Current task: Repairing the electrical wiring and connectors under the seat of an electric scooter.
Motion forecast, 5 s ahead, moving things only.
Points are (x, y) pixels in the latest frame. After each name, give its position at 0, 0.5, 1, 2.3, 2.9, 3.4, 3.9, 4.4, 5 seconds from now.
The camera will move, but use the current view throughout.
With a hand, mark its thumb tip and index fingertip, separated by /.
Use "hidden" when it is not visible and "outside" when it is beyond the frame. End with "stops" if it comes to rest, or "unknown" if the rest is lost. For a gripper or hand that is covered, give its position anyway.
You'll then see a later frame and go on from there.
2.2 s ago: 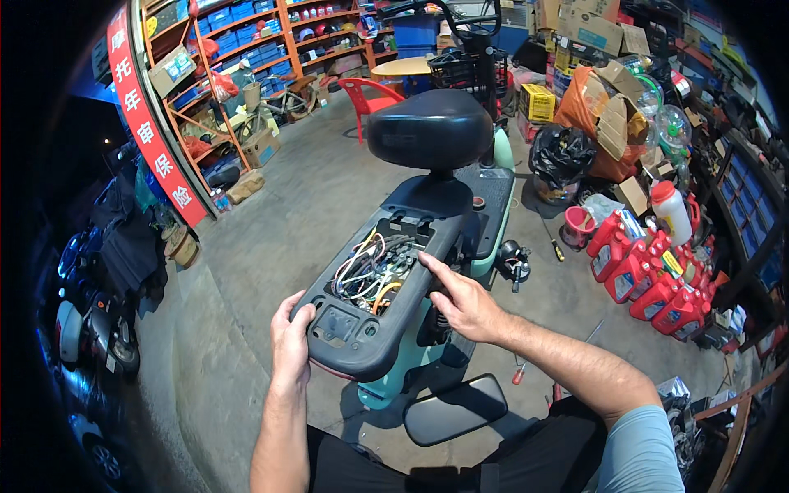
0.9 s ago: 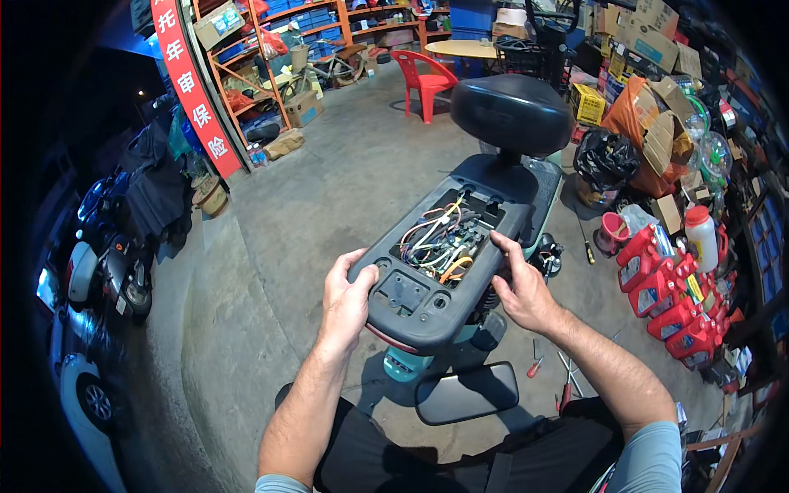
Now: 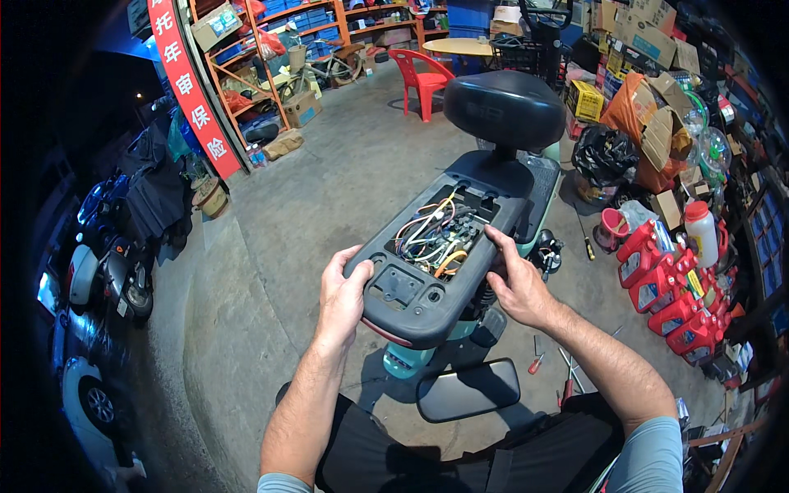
small red-handled screwdriver: (536, 364) (536, 364) (536, 364) (536, 364) (537, 368) (577, 338) (512, 176) (439, 197) (439, 201)
right hand: (492, 277)/(490, 227) (491, 277)/(487, 224) (490, 275)/(486, 224) (565, 336)/(569, 337) (535, 374)/(542, 364) (573, 338)/(578, 334) (548, 181)/(544, 174) (487, 192)/(482, 177) (479, 202)/(474, 187)

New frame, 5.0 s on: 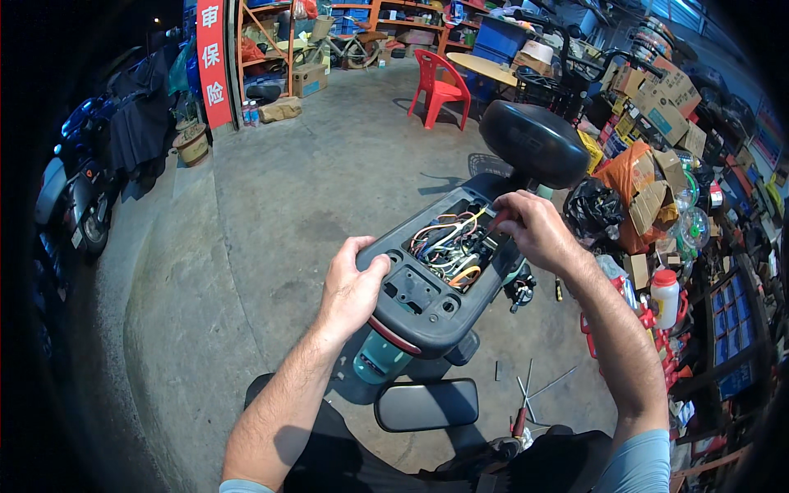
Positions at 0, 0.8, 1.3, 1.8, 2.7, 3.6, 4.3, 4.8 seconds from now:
small red-handled screwdriver: (498, 221) (487, 223) (471, 211) (479, 207) (498, 210) (519, 222) (520, 218) (509, 219)
white wire with yellow sleeve: (466, 223) (449, 210) (430, 205) (437, 206) (453, 243) (451, 236) (453, 242) (457, 242)
left hand: (382, 258)/(373, 242) (432, 237)/(423, 232) (421, 239)/(406, 237) (423, 245)/(408, 242) (424, 264)/(423, 259) (416, 263)/(415, 258) (421, 267)/(422, 257) (422, 266)/(423, 257)
right hand: (500, 227)/(498, 211) (493, 226)/(494, 215) (485, 227)/(494, 217) (482, 225)/(491, 210) (474, 227)/(484, 210) (482, 220)/(492, 217) (483, 222)/(484, 213) (488, 214)/(493, 212)

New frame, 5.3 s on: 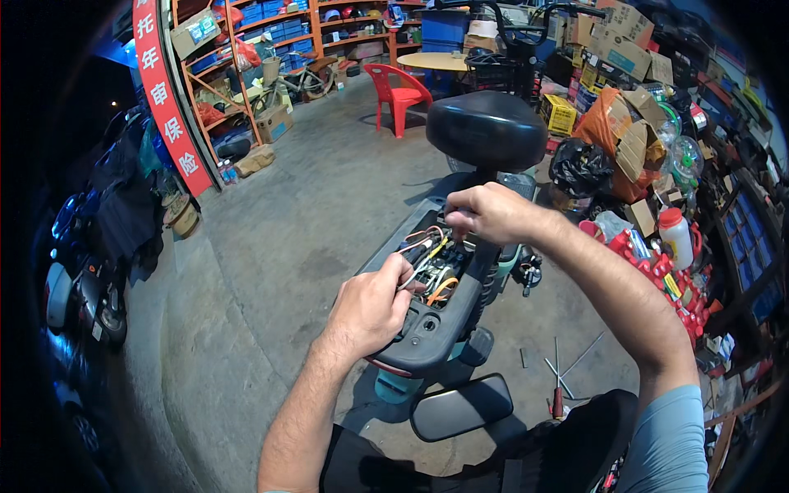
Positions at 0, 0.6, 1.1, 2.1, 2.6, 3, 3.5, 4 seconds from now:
right hand: (451, 227)/(453, 219) (456, 217)/(456, 210) (451, 220)/(449, 213) (445, 222)/(451, 216) (447, 224)/(452, 213) (443, 221)/(460, 213) (454, 221)/(461, 212) (467, 226)/(478, 217)

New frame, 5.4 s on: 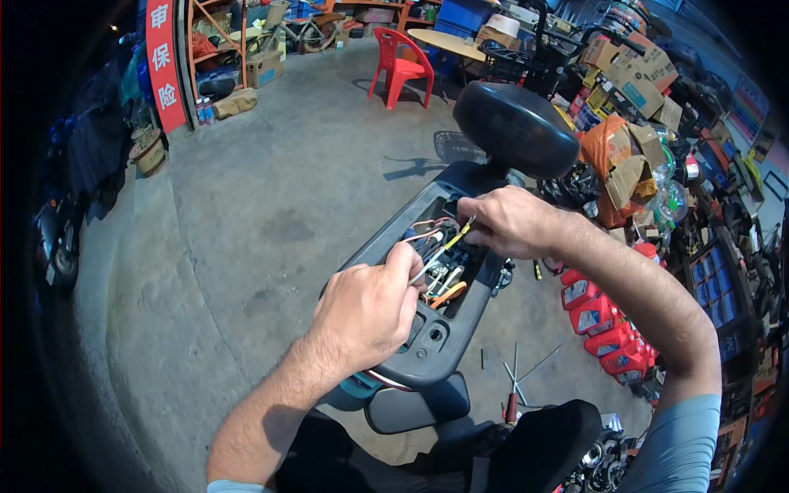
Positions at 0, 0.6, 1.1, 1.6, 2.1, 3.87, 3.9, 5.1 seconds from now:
small red-handled screwdriver: (470, 230) (469, 227) (468, 227) (474, 223) (467, 227) (534, 319) (530, 328) hidden
white wire with yellow sleeve: (446, 246) (446, 248) (447, 249) (452, 248) (446, 248) (424, 208) (421, 216) (431, 262)
left hand: (404, 290)/(404, 273) (405, 290)/(405, 272) (405, 287)/(404, 272) (407, 290)/(407, 272) (405, 289)/(405, 274) (403, 256)/(398, 250) (401, 253)/(396, 246) (433, 269)/(424, 263)
right hand: (468, 240)/(476, 225) (466, 238)/(474, 222) (472, 239)/(474, 221) (474, 240)/(482, 221) (468, 243)/(473, 221) (532, 311)/(536, 311) (531, 317)/(534, 317) (334, 429)/(333, 420)

